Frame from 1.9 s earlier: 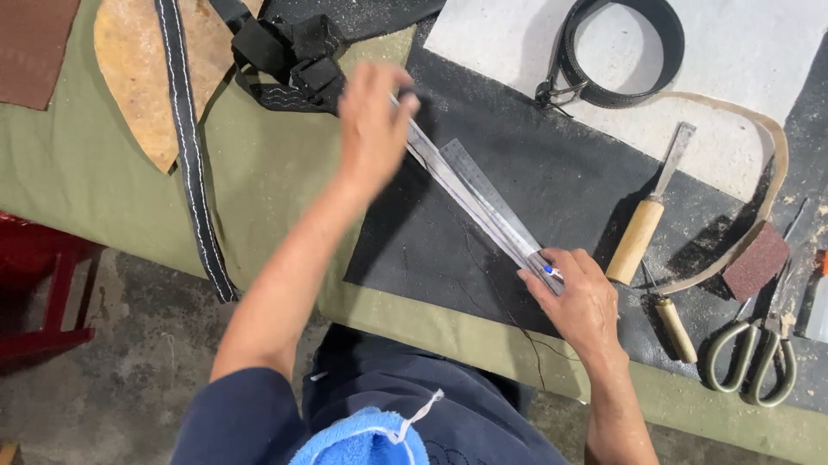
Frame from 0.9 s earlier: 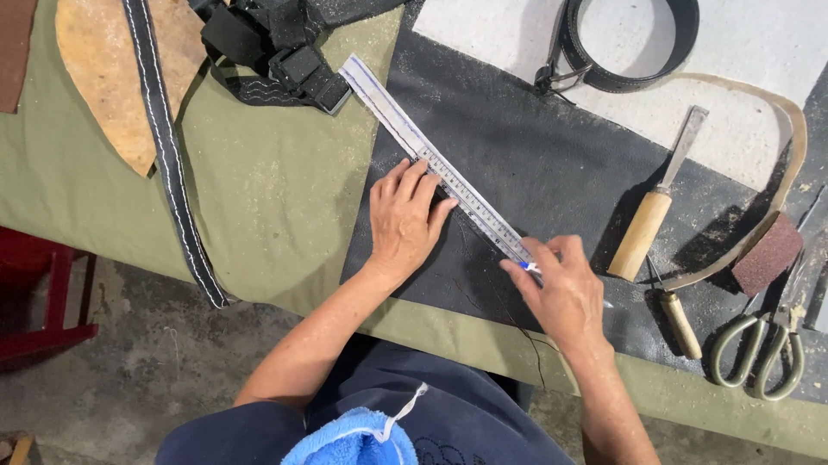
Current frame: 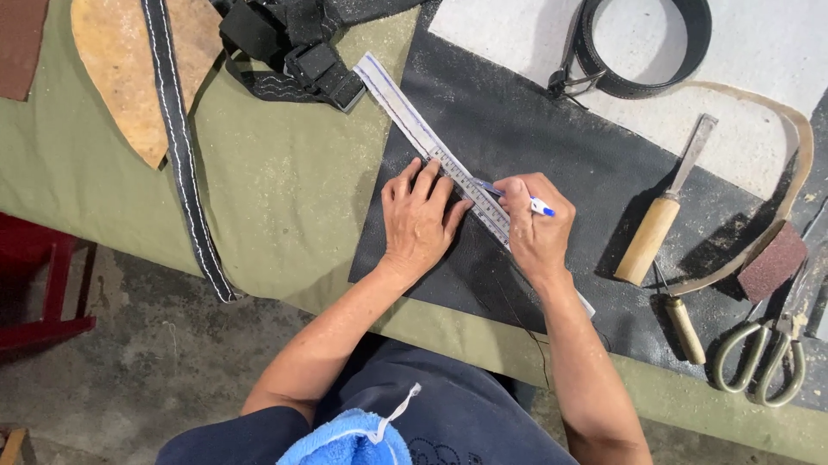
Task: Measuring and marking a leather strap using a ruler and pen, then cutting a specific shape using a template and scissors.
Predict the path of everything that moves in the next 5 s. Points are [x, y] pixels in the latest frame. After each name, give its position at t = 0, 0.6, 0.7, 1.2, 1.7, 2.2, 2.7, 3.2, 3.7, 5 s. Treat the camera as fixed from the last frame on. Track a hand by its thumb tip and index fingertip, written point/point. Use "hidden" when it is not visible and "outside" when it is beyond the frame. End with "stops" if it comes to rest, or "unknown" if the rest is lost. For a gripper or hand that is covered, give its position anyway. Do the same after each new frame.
white strap with pen lines: [474, 189] [474, 189] [474, 189] [474, 189] [474, 189] [474, 189] [477, 196] [448, 171] [448, 162] [448, 162]
clear plastic ruler: [495, 222] [496, 222] [495, 223] [506, 232] [516, 234] [514, 239] [503, 238] [488, 231] [497, 229] [486, 217]
blue and white pen: [515, 198] [508, 187] [512, 192] [561, 225] [566, 432] outside [583, 321] [567, 311] [563, 307] [517, 205]
left hand: [473, 201]/[448, 188] [474, 203]/[450, 183] [474, 204]/[450, 184] [475, 207]/[450, 184] [521, 247]/[528, 244] [493, 237]/[505, 216] [393, 120]/[418, 103] [356, 102]/[402, 87] [446, 196]/[449, 185] [470, 217]/[474, 208]
right hand: [514, 179]/[493, 184] [505, 165]/[485, 175] [513, 170]/[493, 181] [570, 200]/[542, 222] outside [577, 390]/[583, 364] [559, 319]/[578, 297] [543, 311]/[560, 284] [539, 305]/[557, 281] [524, 196]/[505, 194]

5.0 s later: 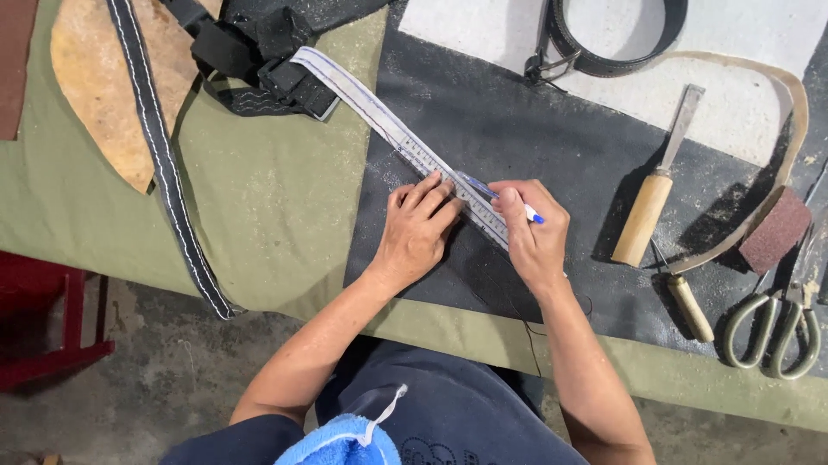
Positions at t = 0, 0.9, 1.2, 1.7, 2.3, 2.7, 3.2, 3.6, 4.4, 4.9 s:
clear plastic ruler: [476, 213] [477, 212] [479, 214] [481, 215] [484, 218] [481, 228] [473, 242] [463, 246] [466, 282] [468, 281]
blue and white pen: [502, 199] [551, 240] [568, 259] [598, 294] [601, 317] [620, 382] [561, 281] [555, 330] [684, 239] outside
wooden-handled chisel: [659, 177] [659, 177] [659, 177] [659, 177] [659, 177] [659, 177] [659, 177] [659, 177] [691, 195] outside
left hand: [459, 214]/[462, 205] [490, 259]/[502, 244] [508, 276]/[514, 259] [529, 295]/[537, 281] [530, 302]/[539, 285] [524, 307]/[522, 292] [519, 317]/[507, 315] [479, 273]/[454, 230] [489, 281]/[489, 257] [494, 280]/[494, 257]
right hand: [508, 189]/[490, 188] [561, 223]/[537, 232] [576, 238]/[551, 250] [598, 269]/[576, 279] [606, 297]/[593, 316] [616, 349]/[598, 354] [532, 289]/[560, 274] [513, 330]/[541, 316] [666, 225]/[689, 238] [826, 246]/outside

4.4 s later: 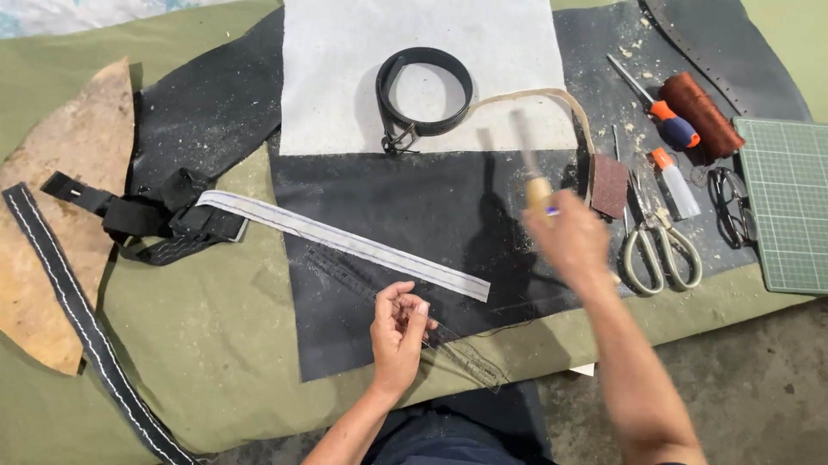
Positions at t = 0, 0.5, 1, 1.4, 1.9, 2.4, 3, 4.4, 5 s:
white strap with pen lines: [344, 240] [344, 240] [344, 240] [344, 240] [344, 240] [344, 240] [401, 263] [436, 288] [436, 288]
clear plastic ruler: [404, 315] [404, 313] [404, 312] [405, 312] [403, 316] [404, 314] [363, 315] [252, 322] [253, 310]
blue and white pen: [551, 212] [670, 182] [610, 190] [612, 181] [589, 250] [497, 265] [521, 299] [382, 206] [379, 209]
wooden-handled chisel: [537, 181] [650, 156] [647, 158] [647, 158] [647, 158] [647, 158] [647, 158] hidden hidden
reddish-brown sandpaper block: [608, 185] [608, 185] [607, 175] [613, 160] [602, 188] stops
wooden-handled awl: [581, 255] [581, 255] [581, 255] [581, 255] [576, 248] [505, 241] stops
thin tan leather strip: [580, 114] [580, 114] [578, 113] [577, 108] [555, 101] stops
left hand: [421, 305]/[413, 287] [424, 302]/[417, 284] [425, 303]/[419, 287] [424, 303]/[421, 289] [424, 304]/[421, 290] [421, 304]/[418, 290] [385, 309]/[389, 294] [282, 286]/[283, 260] [272, 280]/[267, 259]
right hand: [533, 208]/[555, 211] [645, 179]/[669, 182] [578, 186]/[614, 168] [596, 172]/[612, 161] [574, 244]/[591, 248] [475, 273]/[489, 245] [501, 309]/[517, 321] [365, 203]/[374, 204] [367, 201]/[355, 204]

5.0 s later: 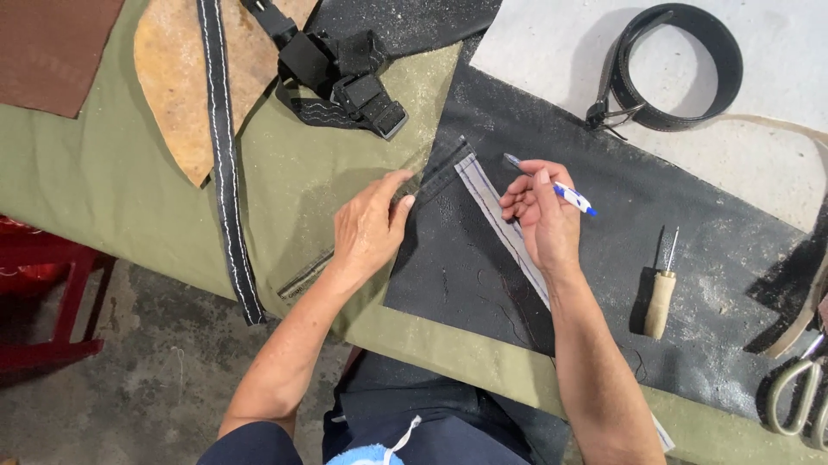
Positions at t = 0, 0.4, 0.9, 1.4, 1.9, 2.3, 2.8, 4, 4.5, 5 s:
clear plastic ruler: [375, 218] [374, 232] [415, 234] [507, 256] [519, 264] [515, 260] [514, 264] [509, 256] stops
blue and white pen: [551, 185] [553, 185] [550, 188] [574, 310] [563, 322] [560, 321] [566, 329] [517, 169] [519, 167] [535, 146]
left hand: [408, 200]/[412, 175] [414, 215]/[417, 193] [428, 215]/[430, 191] [498, 244]/[484, 225] [499, 255]/[494, 215] [500, 255]/[496, 221] [506, 262]/[501, 225] [520, 276]/[508, 232] stops
right hand: [545, 170]/[526, 164] [555, 171]/[528, 165] [544, 171]/[523, 170] [529, 321]/[557, 295] [540, 319]/[551, 312] [533, 316]/[544, 308] [541, 323]/[549, 314] [478, 155]/[488, 168] [477, 152]/[488, 163] [498, 138]/[499, 154]

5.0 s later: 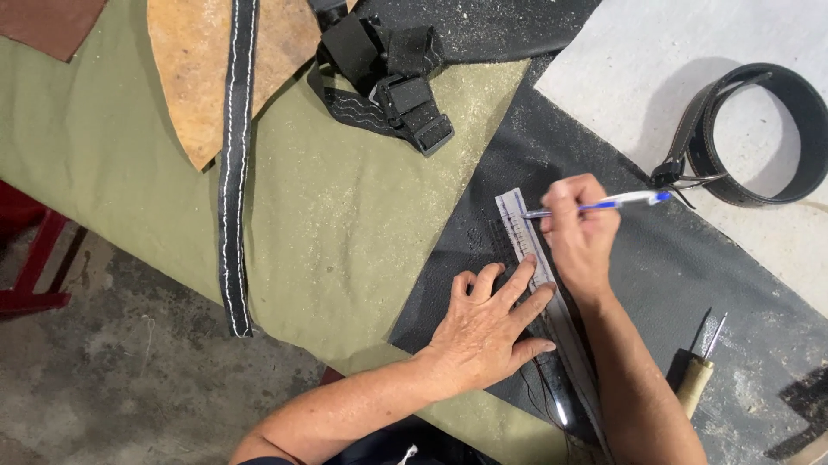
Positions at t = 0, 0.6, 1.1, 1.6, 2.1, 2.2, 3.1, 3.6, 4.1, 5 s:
clear plastic ruler: [534, 318] [527, 335] stops
blue and white pen: [598, 204] [582, 191] [579, 203] [602, 199] [581, 210] [579, 210] [578, 210] [575, 209] [579, 210] [585, 209]
left hand: [552, 344]/[547, 290] [560, 345]/[540, 305] [554, 345]/[541, 305] [562, 320]/[547, 253] stops
right hand: [556, 185]/[552, 202] [549, 184]/[613, 126] [546, 190]/[584, 144] [580, 179]/[557, 190] [532, 184]/[541, 199] [531, 185]/[541, 201] [526, 186]/[537, 198] [526, 185]/[535, 197] [532, 184]/[542, 196] [540, 182]/[549, 195]

